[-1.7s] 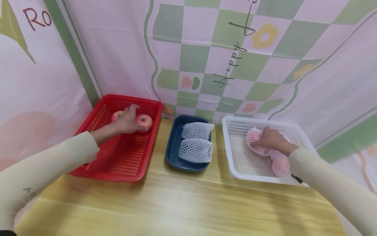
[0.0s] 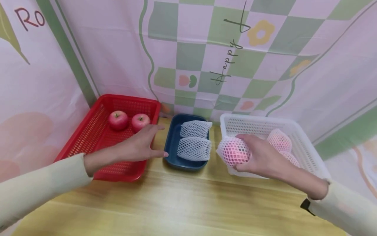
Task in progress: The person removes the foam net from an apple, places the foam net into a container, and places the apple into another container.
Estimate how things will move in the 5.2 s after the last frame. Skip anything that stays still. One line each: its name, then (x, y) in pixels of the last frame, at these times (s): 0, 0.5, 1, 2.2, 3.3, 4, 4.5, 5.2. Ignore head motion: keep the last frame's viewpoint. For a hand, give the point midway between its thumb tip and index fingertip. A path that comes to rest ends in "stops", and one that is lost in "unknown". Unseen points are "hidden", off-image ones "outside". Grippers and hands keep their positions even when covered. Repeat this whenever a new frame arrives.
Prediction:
red apple: (237, 152) (226, 172) (221, 184) (208, 198) (203, 196) (200, 194) (199, 194) (196, 194)
white foam net: (234, 152) (224, 171) (219, 184) (206, 198) (202, 195) stops
left hand: (174, 140) (179, 155) (183, 170) (188, 190) (202, 194) (207, 196) stops
right hand: (242, 153) (231, 171) (227, 184) (216, 198) (211, 196) (209, 192) (209, 192) (212, 191)

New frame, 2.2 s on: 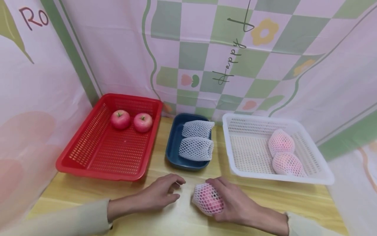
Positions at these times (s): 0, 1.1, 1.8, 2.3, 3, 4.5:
red apple: (210, 199) (205, 196) (202, 195) (201, 194) (198, 194) (179, 179)
white foam net: (208, 199) (204, 195) (204, 195) (203, 194) (206, 195) (213, 173)
left hand: (190, 190) (204, 194) (209, 196) (209, 195) (208, 195) (189, 176)
right hand: (218, 198) (213, 196) (211, 193) (211, 192) (215, 191) (225, 169)

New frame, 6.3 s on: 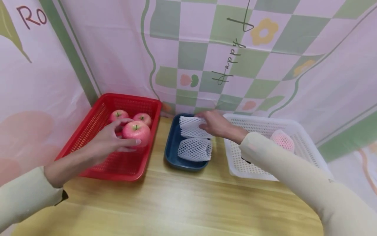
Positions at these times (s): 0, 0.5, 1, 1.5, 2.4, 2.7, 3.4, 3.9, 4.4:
red apple: (136, 134) (126, 130) (121, 131) (119, 133) (114, 134) (113, 134) stops
left hand: (144, 130) (136, 124) (129, 125) (128, 128) (125, 132) (123, 132) (118, 132) (117, 128) (117, 126)
right hand: (205, 123) (205, 120) (206, 122) (211, 119) (251, 120) (272, 127) (295, 147) (302, 154) (296, 166)

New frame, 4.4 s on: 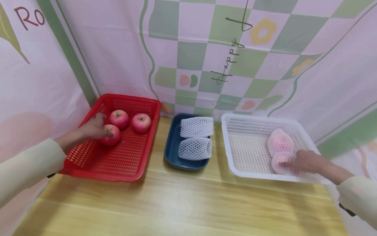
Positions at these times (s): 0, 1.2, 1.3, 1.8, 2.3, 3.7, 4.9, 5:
red-yellow apple: (285, 164) (282, 162) (282, 162) (282, 161) (286, 156) (255, 161) (232, 186) (230, 188)
white foam net: (285, 165) (282, 162) (281, 162) (282, 162) (285, 156) (253, 161) (230, 186) (227, 188)
left hand: (116, 126) (128, 124) (130, 125) (136, 127) (142, 128) (159, 144) (178, 162) (179, 164)
right hand: (296, 165) (289, 169) (289, 169) (291, 168) (295, 164) (261, 164) (239, 188) (237, 189)

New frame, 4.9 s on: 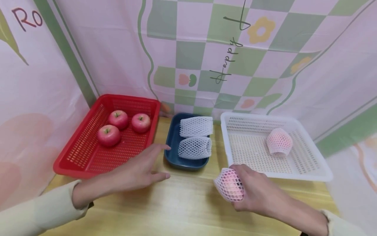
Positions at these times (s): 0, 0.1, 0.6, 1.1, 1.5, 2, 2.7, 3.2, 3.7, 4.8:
red-yellow apple: (232, 185) (230, 187) (221, 196) (214, 199) (210, 199) (206, 200) (202, 199) (199, 199) (198, 198) (187, 188)
white foam net: (230, 185) (227, 187) (220, 196) (213, 199) (208, 199) (204, 200) (203, 201) (201, 201) (202, 200) (213, 185)
left hand: (178, 161) (179, 163) (183, 173) (193, 184) (201, 188) (206, 194) (209, 198) (208, 198) (208, 197) (200, 187)
right hand: (239, 186) (237, 188) (230, 197) (223, 199) (218, 200) (213, 202) (211, 197) (207, 197) (211, 195) (225, 185)

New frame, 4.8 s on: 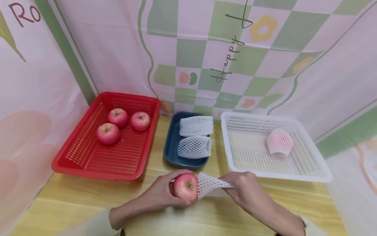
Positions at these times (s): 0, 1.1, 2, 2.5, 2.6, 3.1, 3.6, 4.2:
red-yellow apple: (186, 187) (166, 166) (136, 135) (131, 133) (132, 134) (133, 137) (134, 138) (134, 140)
white foam net: (212, 185) (205, 142) (190, 128) (191, 129) (192, 129) stops
left hand: (200, 187) (177, 163) (146, 130) (140, 126) (141, 127) (143, 132) (144, 135) (144, 137)
right hand: (225, 186) (223, 144) (201, 126) (201, 123) (201, 122) (201, 119) (206, 118) (222, 114)

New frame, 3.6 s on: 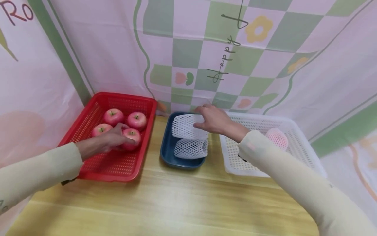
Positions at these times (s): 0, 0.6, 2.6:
right hand: (202, 118) (218, 114) (287, 138)

